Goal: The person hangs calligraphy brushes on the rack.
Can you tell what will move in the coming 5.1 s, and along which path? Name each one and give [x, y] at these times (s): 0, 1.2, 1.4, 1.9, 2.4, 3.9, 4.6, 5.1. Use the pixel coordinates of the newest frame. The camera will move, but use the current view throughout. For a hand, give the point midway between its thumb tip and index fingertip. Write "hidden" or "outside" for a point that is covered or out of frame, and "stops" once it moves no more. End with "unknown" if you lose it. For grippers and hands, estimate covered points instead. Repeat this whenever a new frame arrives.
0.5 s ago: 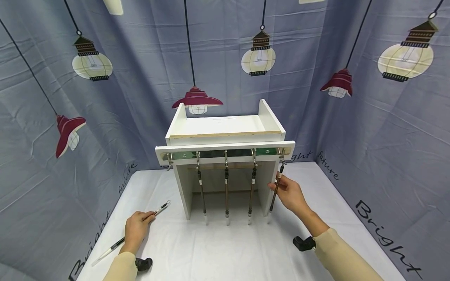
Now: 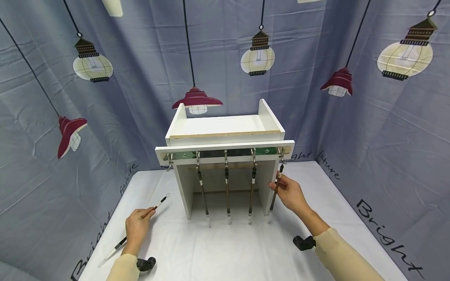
calligraphy brush with brown and black handle: [136, 227] [148, 212] [148, 212] [152, 212] [158, 208] [171, 201] [177, 198] hidden
left hand: [159, 209] [160, 197] [160, 196] [162, 198] [165, 197] [176, 192] [181, 190] unknown

